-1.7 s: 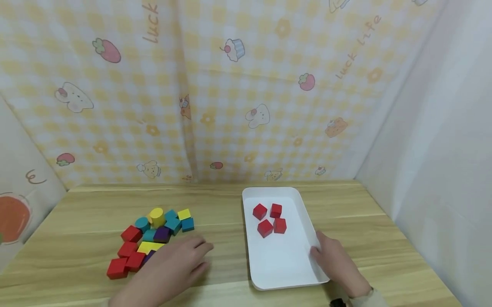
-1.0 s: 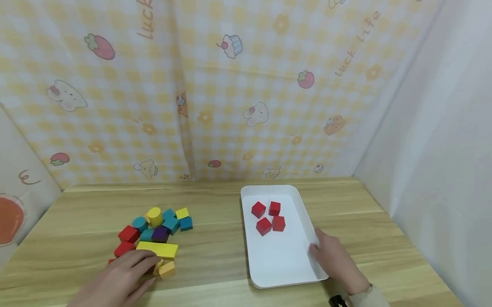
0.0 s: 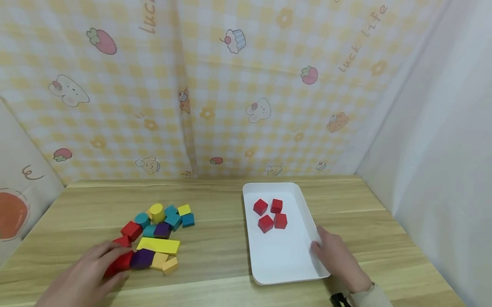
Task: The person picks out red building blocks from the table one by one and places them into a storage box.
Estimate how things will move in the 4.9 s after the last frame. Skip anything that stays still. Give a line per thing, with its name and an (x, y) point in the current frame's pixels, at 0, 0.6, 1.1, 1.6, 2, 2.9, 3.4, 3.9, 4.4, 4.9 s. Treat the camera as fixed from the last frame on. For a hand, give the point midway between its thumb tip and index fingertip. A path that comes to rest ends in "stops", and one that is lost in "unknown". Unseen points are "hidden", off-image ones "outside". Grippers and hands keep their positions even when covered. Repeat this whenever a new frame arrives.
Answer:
red cube block: (123, 261) (123, 260) (124, 254) (146, 245) (193, 236) (258, 208) (264, 208) (269, 209) (274, 209) (274, 210)
left hand: (128, 268) (131, 263) (128, 260) (148, 252) (195, 240) (258, 215) (268, 216) (271, 212) stops

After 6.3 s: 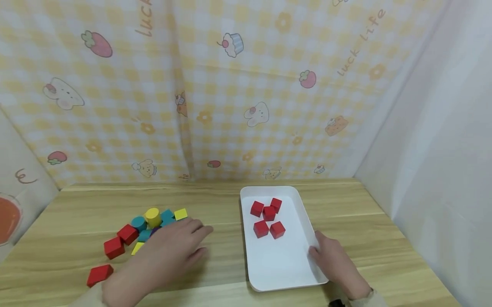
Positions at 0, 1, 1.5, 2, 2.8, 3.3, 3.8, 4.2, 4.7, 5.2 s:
red cube block: (99, 275) (99, 275) (97, 278) (94, 281) (160, 261) (216, 227) (251, 201) (255, 194) (256, 197) hidden
left hand: (205, 243) (125, 276) (109, 281) (108, 284) (169, 269) (222, 234) (255, 208) (258, 200) stops

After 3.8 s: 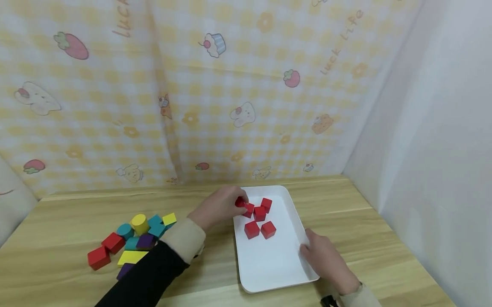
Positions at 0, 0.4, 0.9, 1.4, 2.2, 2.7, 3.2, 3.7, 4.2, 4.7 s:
left hand: (245, 209) (248, 201) (246, 201) (247, 200) (248, 200) (235, 206) (199, 223) (153, 244) (100, 260) (99, 263)

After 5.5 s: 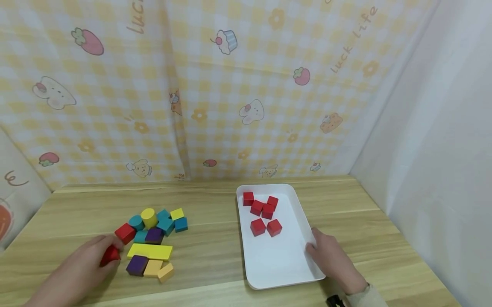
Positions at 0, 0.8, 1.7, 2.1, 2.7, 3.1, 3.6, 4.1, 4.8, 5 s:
red cube block: (110, 255) (112, 255) (208, 209) (239, 197) (256, 189) (259, 188) hidden hidden (264, 196) (261, 197)
left hand: (117, 261) (121, 261) (213, 215) (243, 204) (257, 193) (260, 194) (263, 198) (266, 199) (261, 198) (253, 203)

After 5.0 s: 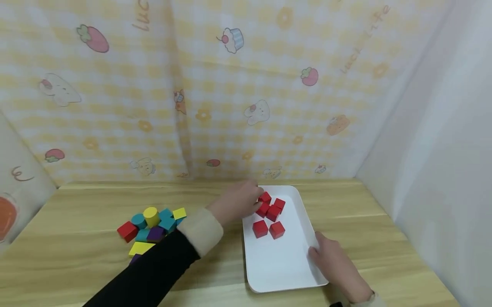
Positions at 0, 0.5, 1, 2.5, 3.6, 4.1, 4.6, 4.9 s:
red cube block: (128, 231) (128, 231) hidden (127, 229) (117, 226) (138, 210) (209, 206) (235, 205)
left hand: (257, 205) (225, 224) (160, 222) (127, 229) (118, 227) (143, 212) (212, 209) (237, 208)

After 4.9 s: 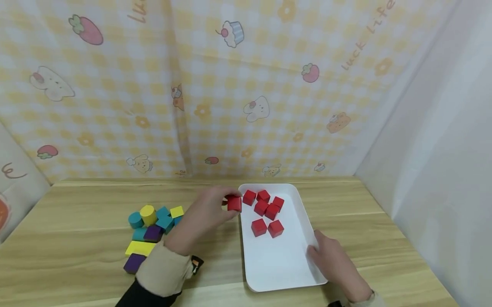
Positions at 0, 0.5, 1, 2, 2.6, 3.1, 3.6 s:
red cube block: (234, 204) (250, 203) (253, 210) stops
left hand: (236, 206) (253, 205) (252, 214) (254, 214) (256, 214) (253, 210) unknown

